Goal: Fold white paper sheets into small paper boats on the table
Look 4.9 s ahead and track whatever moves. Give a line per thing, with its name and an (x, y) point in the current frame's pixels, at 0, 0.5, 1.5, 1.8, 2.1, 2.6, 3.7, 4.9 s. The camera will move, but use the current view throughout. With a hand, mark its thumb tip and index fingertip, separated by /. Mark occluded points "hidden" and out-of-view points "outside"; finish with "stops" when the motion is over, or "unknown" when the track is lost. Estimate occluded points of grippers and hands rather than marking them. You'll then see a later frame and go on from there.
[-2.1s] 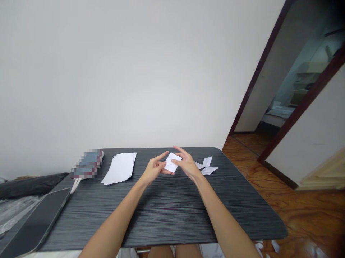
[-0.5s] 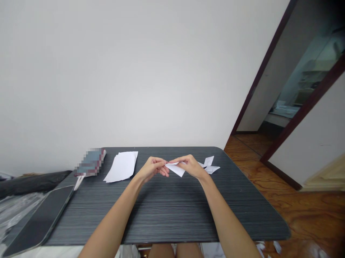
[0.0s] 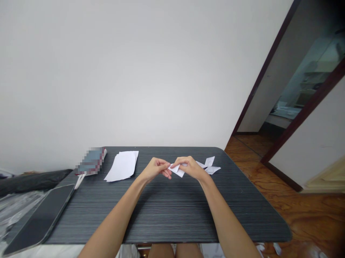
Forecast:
folded white paper: (178, 170) (176, 168) (173, 163) (174, 165) (174, 165) (168, 175) (169, 173) (168, 170)
left hand: (171, 163)/(172, 170) (171, 163)/(171, 169) (167, 159)/(171, 157) (168, 159)/(170, 158) (169, 160)/(170, 160) (166, 167)/(168, 165) (170, 174)/(170, 174) (163, 167)/(162, 170)
right hand: (177, 166)/(171, 168) (177, 165)/(170, 162) (175, 160)/(171, 158) (173, 162)/(172, 160) (172, 162)/(173, 161) (170, 169)/(170, 168) (171, 174)/(168, 174) (174, 167)/(174, 169)

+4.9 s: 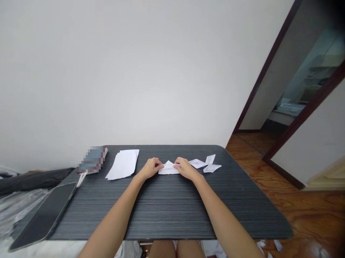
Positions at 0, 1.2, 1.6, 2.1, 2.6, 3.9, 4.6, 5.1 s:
left hand: (164, 165)/(163, 168) (165, 168)/(165, 168) (168, 169)/(167, 169) (162, 166)/(162, 168) (160, 168)/(164, 168) (165, 166)/(167, 159) (167, 171)/(167, 172) (163, 167)/(165, 168)
right hand: (175, 165)/(174, 167) (172, 168)/(171, 169) (171, 168)/(171, 171) (172, 168)/(174, 170) (172, 172)/(167, 171) (170, 169)/(171, 164) (174, 169)/(173, 171) (175, 167)/(174, 169)

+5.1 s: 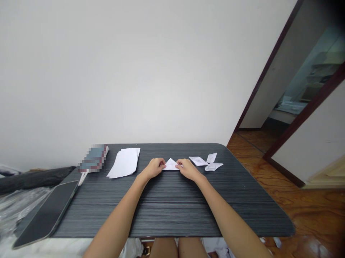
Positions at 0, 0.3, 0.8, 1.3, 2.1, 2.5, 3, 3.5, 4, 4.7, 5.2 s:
folded white paper: (171, 165) (171, 166) (172, 166) (172, 166) (174, 159) (174, 162) (174, 162) (173, 159) (175, 159) (176, 156) (177, 156)
left hand: (165, 166)/(166, 167) (164, 166)/(165, 165) (166, 170)/(172, 171) (168, 172)/(165, 173) (173, 165)/(171, 169) (170, 161)/(174, 157) (172, 159)/(173, 155) (168, 160)/(171, 155) (171, 158)/(172, 152) (169, 160)/(174, 157) (168, 163)/(176, 160)
right hand: (177, 165)/(176, 167) (177, 166)/(176, 166) (178, 170)/(173, 170) (183, 174)/(181, 175) (174, 163)/(172, 167) (175, 160)/(171, 158) (177, 159)/(173, 155) (174, 159)/(172, 155) (176, 158)/(172, 155) (183, 153)/(179, 152) (182, 155)/(179, 154)

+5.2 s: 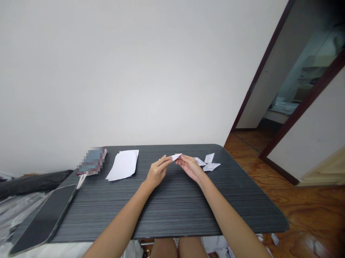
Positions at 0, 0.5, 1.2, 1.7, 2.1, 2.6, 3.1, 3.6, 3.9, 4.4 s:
left hand: (167, 165)/(174, 161) (168, 168)/(178, 166) (162, 158)/(163, 149) (166, 158)/(169, 158) (166, 159)/(167, 158) (164, 159)/(167, 157) (165, 158)/(165, 156) (165, 161)/(167, 159) stops
right hand: (180, 156)/(178, 155) (181, 158)/(178, 158) (184, 157)/(183, 156) (182, 158)/(180, 157) (182, 159)/(178, 157) (184, 158)/(181, 155) (180, 156)/(180, 157) (179, 157)/(180, 158) (179, 158)/(178, 161) (182, 162)/(180, 163)

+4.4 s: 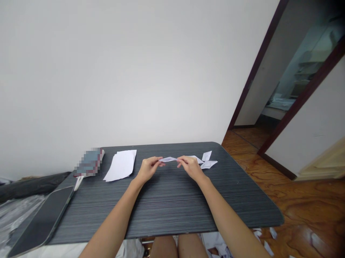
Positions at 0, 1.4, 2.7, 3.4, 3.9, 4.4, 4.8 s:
folded white paper: (169, 159) (168, 162) (162, 190) (167, 172) (170, 168) (169, 162) (168, 161)
left hand: (161, 162)/(164, 159) (161, 161)/(162, 164) (162, 161)/(164, 165) (167, 172)/(169, 174) (167, 166)/(173, 162) (163, 160)/(167, 160) (169, 165)/(166, 155)
right hand: (178, 161)/(176, 162) (177, 159)/(174, 161) (165, 187)/(163, 184) (171, 169)/(166, 171) (173, 164)/(169, 163) (174, 161)/(169, 159) (173, 163)/(170, 160)

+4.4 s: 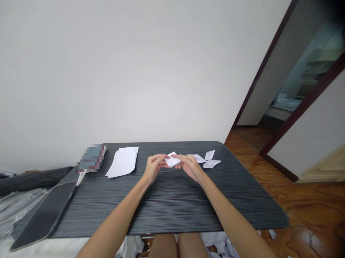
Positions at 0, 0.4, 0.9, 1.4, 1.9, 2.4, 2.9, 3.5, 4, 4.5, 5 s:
left hand: (167, 158)/(170, 158) (172, 163)/(169, 152) (170, 159)/(171, 165) (178, 166)/(177, 157) (175, 170)/(178, 162) (171, 162)/(174, 161) (171, 161)/(173, 157) (170, 160)/(172, 159) (170, 160)/(172, 156) (169, 165)/(174, 159) (172, 164)/(171, 172)
right hand: (178, 159)/(172, 157) (176, 161)/(173, 158) (177, 161)/(177, 163) (178, 157)/(175, 157) (180, 158)/(177, 158) (178, 165)/(175, 159) (178, 159)/(180, 160) (177, 159)/(180, 160) (177, 159)/(178, 155) (178, 164)/(174, 160) (175, 165)/(171, 168)

